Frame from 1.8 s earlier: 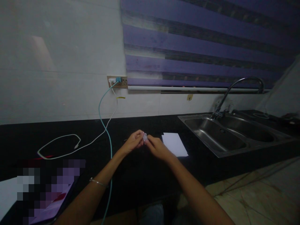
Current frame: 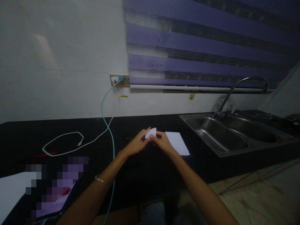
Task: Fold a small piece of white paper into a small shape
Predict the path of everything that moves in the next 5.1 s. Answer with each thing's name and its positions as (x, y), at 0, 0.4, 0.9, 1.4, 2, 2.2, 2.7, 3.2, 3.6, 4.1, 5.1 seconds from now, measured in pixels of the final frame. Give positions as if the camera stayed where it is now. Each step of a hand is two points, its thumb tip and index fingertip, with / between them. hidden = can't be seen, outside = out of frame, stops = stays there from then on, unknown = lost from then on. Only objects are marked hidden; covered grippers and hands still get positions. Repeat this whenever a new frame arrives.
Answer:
left hand: (151, 138)/(151, 128) (151, 138)/(149, 125) (149, 137)/(148, 140) (148, 136)/(148, 138) (148, 134)/(147, 138) (147, 131)/(146, 135) (147, 134)/(146, 128) (146, 134)/(146, 133) (145, 132)/(144, 132) (146, 134)/(143, 130) (145, 132)/(144, 129)
right hand: (150, 136)/(149, 138) (151, 136)/(150, 139) (151, 136)/(150, 138) (149, 137)/(149, 137) (148, 141)/(149, 143) (148, 140)/(148, 141) (153, 132)/(151, 132) (154, 131)/(154, 132) (156, 131)/(156, 131) (153, 133)/(153, 134) (151, 134)/(154, 128)

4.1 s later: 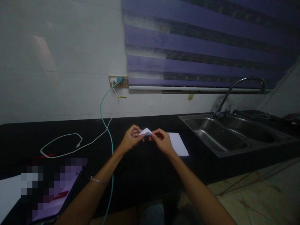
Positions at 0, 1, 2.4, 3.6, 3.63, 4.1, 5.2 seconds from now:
left hand: (145, 134)/(142, 131) (144, 133)/(143, 130) (148, 137)/(148, 145) (144, 133)/(143, 139) (144, 133)/(143, 139) (144, 133)/(144, 138) (146, 134)/(145, 140)
right hand: (152, 134)/(152, 135) (150, 135)/(154, 129) (148, 136)/(147, 142) (151, 136)/(148, 133) (150, 137)/(147, 134) (148, 139)/(146, 134) (145, 143)/(145, 137)

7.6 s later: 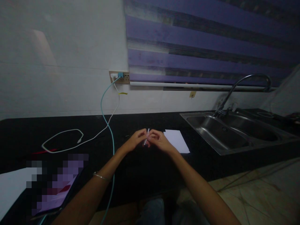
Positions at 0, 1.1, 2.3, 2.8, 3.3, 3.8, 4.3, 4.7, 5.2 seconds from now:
left hand: (149, 135)/(148, 139) (147, 134)/(149, 131) (150, 140)/(151, 131) (150, 133)/(148, 132) (150, 134)/(149, 138) (150, 134)/(149, 140) (152, 137)/(150, 143) (152, 139)/(149, 144) (151, 138)/(148, 146)
right hand: (148, 139)/(148, 138) (150, 134)/(147, 131) (151, 132)/(148, 132) (150, 133)/(148, 135) (151, 131)/(152, 138) (151, 132)/(153, 139) (153, 130)/(153, 137) (150, 132)/(153, 138) (151, 133)/(153, 139)

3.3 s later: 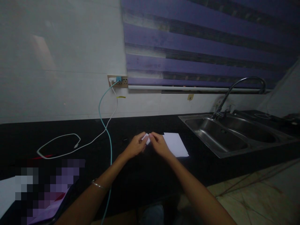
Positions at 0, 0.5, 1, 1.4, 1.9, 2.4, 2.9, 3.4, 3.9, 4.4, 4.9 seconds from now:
left hand: (149, 137)/(147, 142) (148, 138)/(147, 143) (151, 141)/(148, 146) (150, 142)/(147, 148) (150, 142)/(147, 150) (149, 142)/(145, 151) (150, 140)/(144, 149) (149, 141)/(147, 146) (146, 140)/(142, 145) (150, 144)/(147, 131) (149, 142)/(148, 131)

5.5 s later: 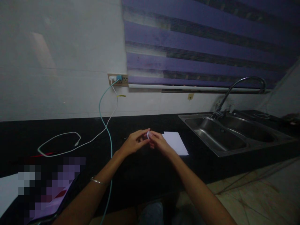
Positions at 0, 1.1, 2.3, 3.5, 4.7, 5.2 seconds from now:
small folded white paper: (148, 135) (146, 136) (146, 136) (147, 138) (146, 139) (144, 140)
left hand: (149, 141)/(150, 130) (145, 133)/(145, 139) (145, 133)/(144, 138) (146, 138)/(144, 142) (147, 136)/(148, 135) (147, 137)/(146, 138)

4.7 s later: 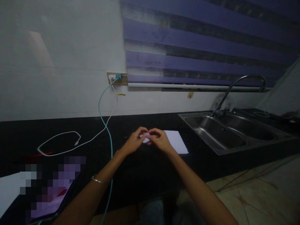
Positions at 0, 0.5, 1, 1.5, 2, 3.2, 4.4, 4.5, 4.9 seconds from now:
left hand: (147, 135)/(148, 134) (147, 136)/(146, 137) (143, 133)/(144, 129) (144, 133)/(145, 133) (146, 136)/(147, 132) (144, 134)/(143, 136) (146, 139)/(145, 140) (145, 139)/(144, 140) (146, 138)/(144, 137)
right hand: (147, 136)/(147, 134) (147, 138)/(146, 137) (151, 136)/(151, 134) (154, 134)/(150, 136) (148, 139)/(148, 134) (146, 140)/(146, 138) (148, 140)/(147, 141) (148, 140)/(148, 141) (148, 138)/(150, 129)

